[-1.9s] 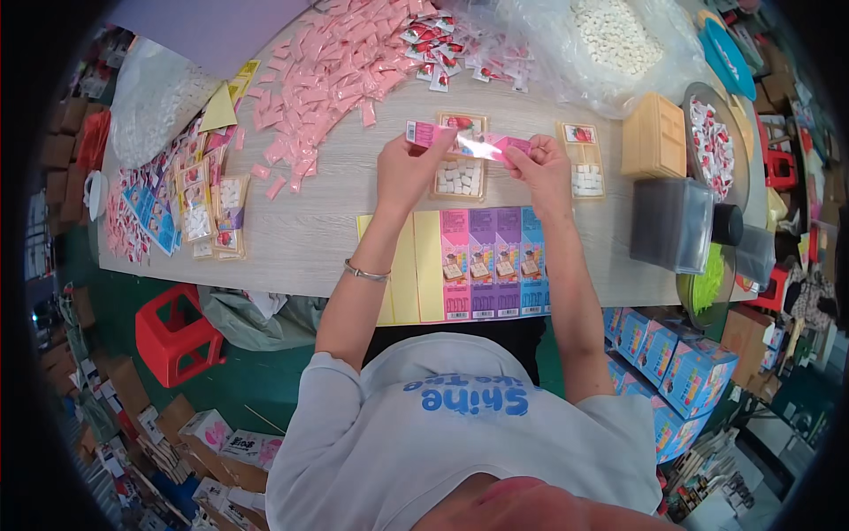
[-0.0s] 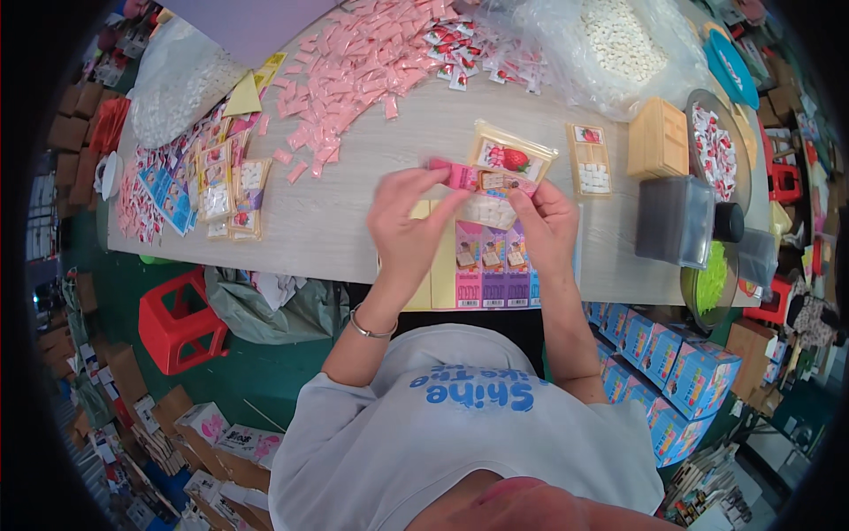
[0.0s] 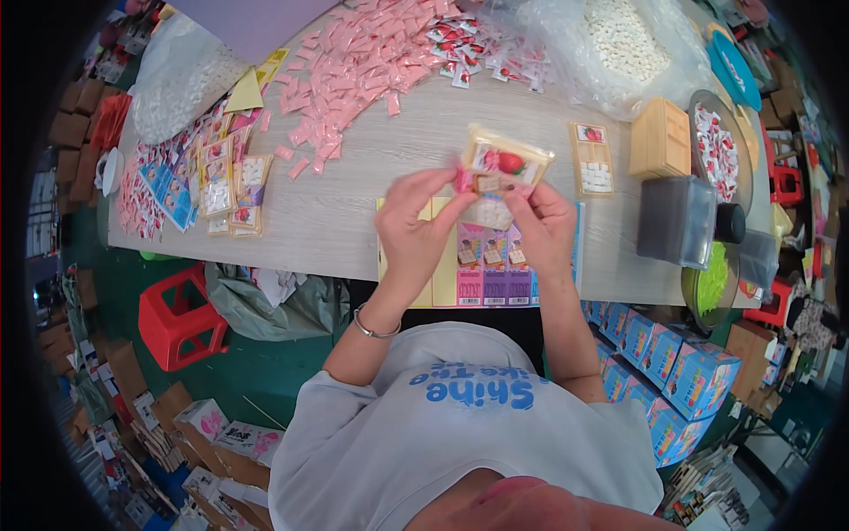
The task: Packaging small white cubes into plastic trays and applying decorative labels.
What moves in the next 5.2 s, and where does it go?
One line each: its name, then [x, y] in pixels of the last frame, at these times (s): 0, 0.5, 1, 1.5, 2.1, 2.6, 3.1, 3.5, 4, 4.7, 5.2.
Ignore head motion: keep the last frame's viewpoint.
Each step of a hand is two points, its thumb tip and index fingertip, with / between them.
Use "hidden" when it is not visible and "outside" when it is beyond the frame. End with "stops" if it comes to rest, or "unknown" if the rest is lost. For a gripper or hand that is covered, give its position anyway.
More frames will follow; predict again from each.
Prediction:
filled candy tray with clear lid: [499, 179] [362, 195] [293, 152] stops
pink label strip: [494, 185] [367, 198] [290, 143] stops
filled candy tray with clear lid: [593, 158] [593, 158] [593, 158] [593, 158] [593, 158] [593, 158] [593, 158] [593, 158] [593, 158] [511, 226] [509, 248]
pink label strip: [470, 262] [470, 262] [470, 262] [470, 262] [466, 271] [498, 205] [513, 116] [508, 117] [506, 123] [497, 218] [495, 257]
left hand: [447, 189]/[422, 165] [355, 201]/[359, 195] [331, 169]/[323, 152] [452, 214]/[445, 207] [457, 215]/[445, 204] [488, 245]/[495, 207] [494, 104]/[481, 111] [493, 110]/[476, 113] [494, 125]/[479, 115] [486, 222]/[486, 198] [474, 266]/[460, 238]
right hand: [507, 195]/[502, 184] [531, 210]/[532, 181] [484, 187]/[484, 159] [480, 231]/[471, 219] [497, 278]/[498, 274] [559, 181]/[552, 192] [533, 122]/[552, 117] [526, 127]/[552, 118] [529, 133]/[547, 126] [535, 226]/[524, 210] [502, 267]/[502, 249]

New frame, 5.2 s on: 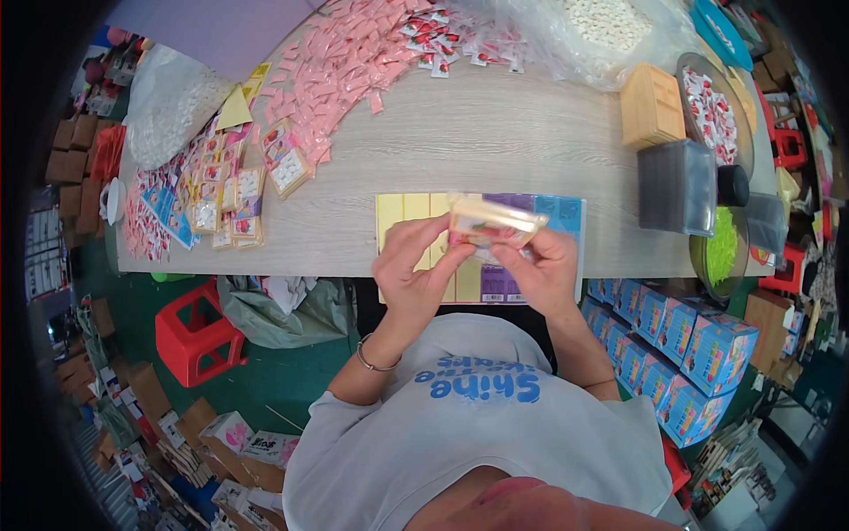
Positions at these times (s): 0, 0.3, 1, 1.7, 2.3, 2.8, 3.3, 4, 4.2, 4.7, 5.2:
filled candy tray with clear lid: [494, 226] [470, 277] [213, 160] [215, 173] stops
beige compartment tray: hidden hidden hidden [667, 96] [585, 59] [452, 138] [413, 143] [409, 136] [399, 139] [396, 137] [369, 139]
beige compartment tray: hidden hidden hidden hidden hidden [658, 94] [642, 54] [468, 127] [459, 135] [451, 138] [432, 137]
beige compartment tray: hidden hidden hidden hidden hidden hidden hidden [660, 95] [661, 95] [506, 131] [497, 125]
left hand: [466, 250]/[448, 222] [454, 291]/[458, 271] [203, 183]/[185, 171] [455, 226]/[447, 179] [453, 227]/[438, 187] [446, 148]/[442, 113] [407, 152]/[409, 119] [482, 167]/[462, 119] [468, 174]/[451, 123] [454, 181]/[443, 129] [510, 166]/[500, 122]
right hand: [495, 247]/[493, 229] [471, 283]/[480, 264] [508, 225]/[510, 201] [655, 104]/[660, 108] [578, 92]/[583, 99] [651, 99]/[659, 106] [623, 84]/[629, 94] [652, 105]/[667, 111] [661, 100]/[671, 107] [493, 145]/[501, 150] [656, 105]/[668, 112]

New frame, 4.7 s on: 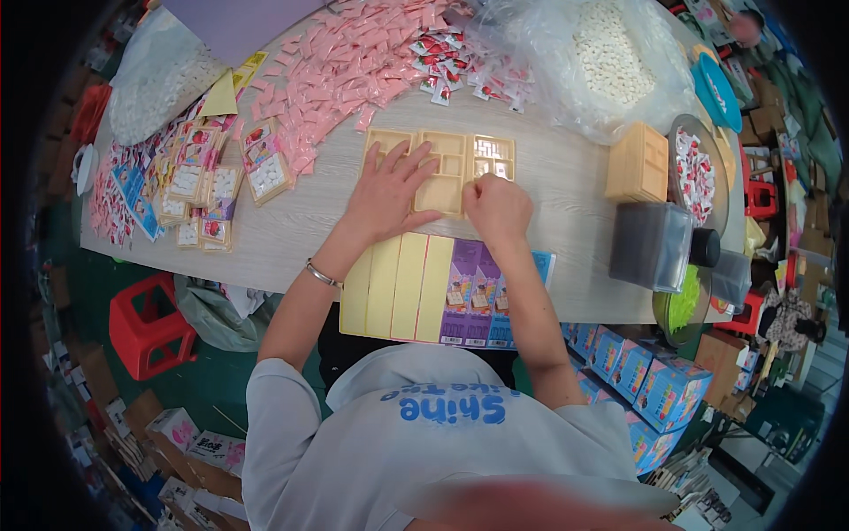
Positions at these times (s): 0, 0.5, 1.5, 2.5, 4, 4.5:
beige compartment tray: [387, 166] [360, 165] stops
beige compartment tray: [440, 173] [422, 169] [401, 167] stops
beige compartment tray: [494, 170] [486, 163] [455, 169] [444, 170] stops
beige compartment tray: hidden [648, 156] [512, 175] [494, 175] [496, 182] [496, 182]
beige compartment tray: hidden hidden [649, 156] [546, 184] stops
handful of small white cubes: hidden hidden hidden hidden [572, 198] [547, 217]
left hand: [434, 213]/[431, 159] [492, 205]/[489, 160] [512, 196]/[521, 163] [518, 202]/[534, 169] [549, 229]/[544, 173] [547, 232]/[541, 174]
right hand: [478, 182]/[484, 187] [642, 160]/[652, 168] [644, 152]/[654, 157] [563, 167]/[565, 170] [583, 174]/[574, 178] [573, 193]/[561, 206]

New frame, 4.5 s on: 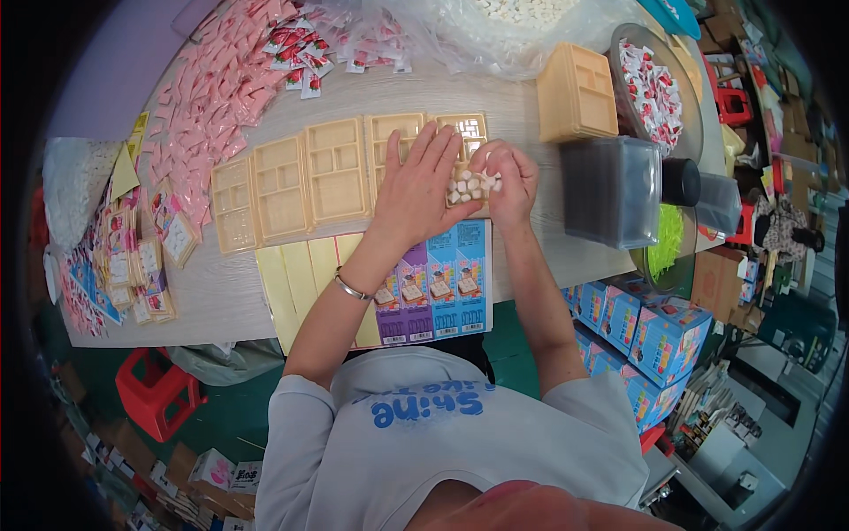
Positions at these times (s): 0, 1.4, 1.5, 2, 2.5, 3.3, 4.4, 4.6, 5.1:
handful of small white cubes: hidden hidden hidden hidden hidden hidden hidden [517, 46] [424, 184]
left hand: [478, 203]/[455, 137] [456, 220]/[447, 165] [442, 195]/[437, 147] [447, 193]/[443, 142] [458, 221]/[454, 156] [471, 255]/[472, 186] [388, 216]/[385, 155] [392, 218]/[385, 158] [402, 218]/[393, 166]
right hand: [496, 152]/[485, 171] [472, 144]/[473, 139] [475, 144]/[478, 139] [473, 165]/[474, 149] [469, 196]/[470, 177] [484, 165]/[480, 153] outside [526, 9]/[509, 9] [420, 147]/[408, 166]

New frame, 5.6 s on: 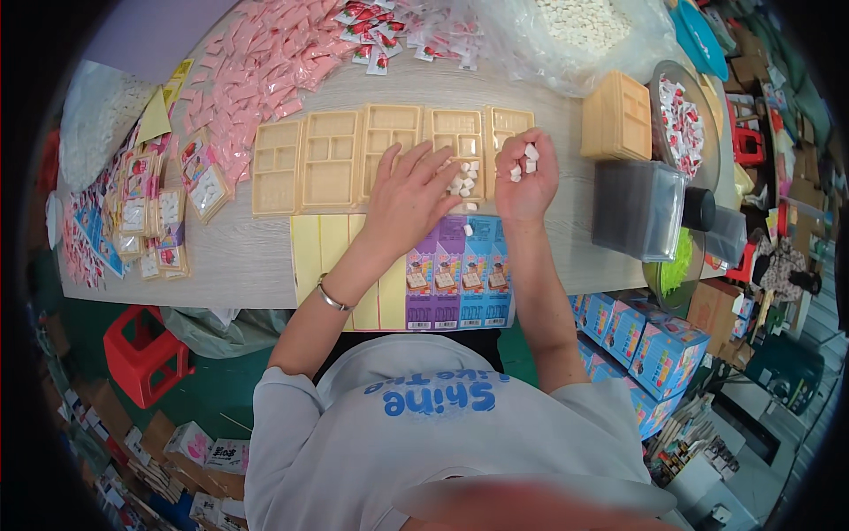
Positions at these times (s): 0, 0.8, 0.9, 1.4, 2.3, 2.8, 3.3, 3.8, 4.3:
left hand: [457, 204]/[458, 166] [436, 219]/[427, 185] [426, 212]/[419, 190] [432, 197]/[428, 186] [466, 252]/[469, 188] [472, 245]/[475, 179] [453, 228]/[453, 155] [474, 234]/[468, 166] [467, 237]/[467, 170]
right hand: [540, 134]/[528, 140] [523, 139]/[514, 138] [529, 146]/[523, 138] [477, 175]/[480, 164] [489, 216]/[493, 205] [495, 227]/[496, 229] [475, 216]/[481, 211] [489, 187]/[494, 181] [484, 188]/[482, 181]

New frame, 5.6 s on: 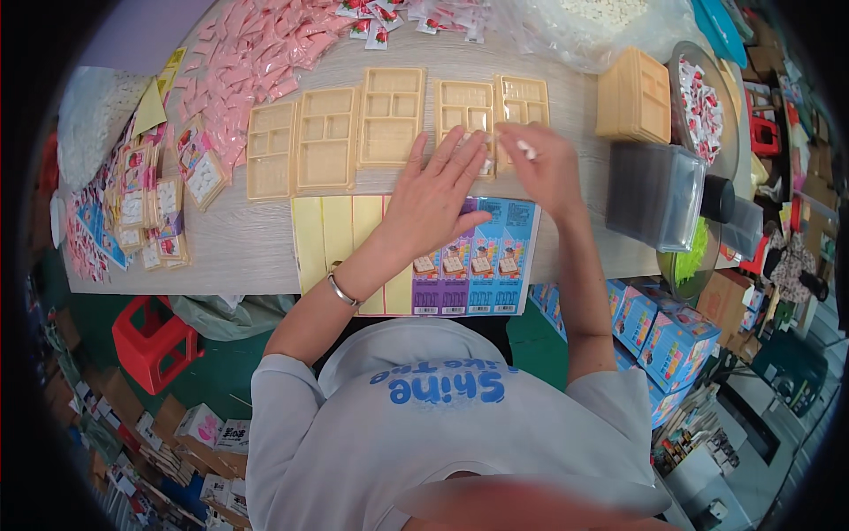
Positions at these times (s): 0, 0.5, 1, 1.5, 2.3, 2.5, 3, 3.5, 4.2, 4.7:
beige compartment tray: [391, 117] [391, 117] [391, 117] [401, 130] [395, 135] stops
handful of small white cubes: hidden hidden hidden [519, 89] [428, 148] [416, 155] [406, 156] [416, 154] stops
left hand: [485, 216]/[485, 146] [490, 224]/[491, 152] [375, 172]/[377, 103] [401, 183]/[393, 130] [414, 188]/[398, 126] [411, 181]/[393, 129] [389, 173]/[390, 166] [387, 169]/[382, 157] [424, 203]/[408, 144] [413, 187]/[403, 136]
right hand: [507, 134]/[500, 123] outside outside [521, 34]/[506, 44] [441, 97]/[422, 108] [438, 99]/[419, 109] [422, 117]/[404, 121] [438, 108]/[417, 118] [425, 159]/[425, 150] [431, 159]/[431, 151]

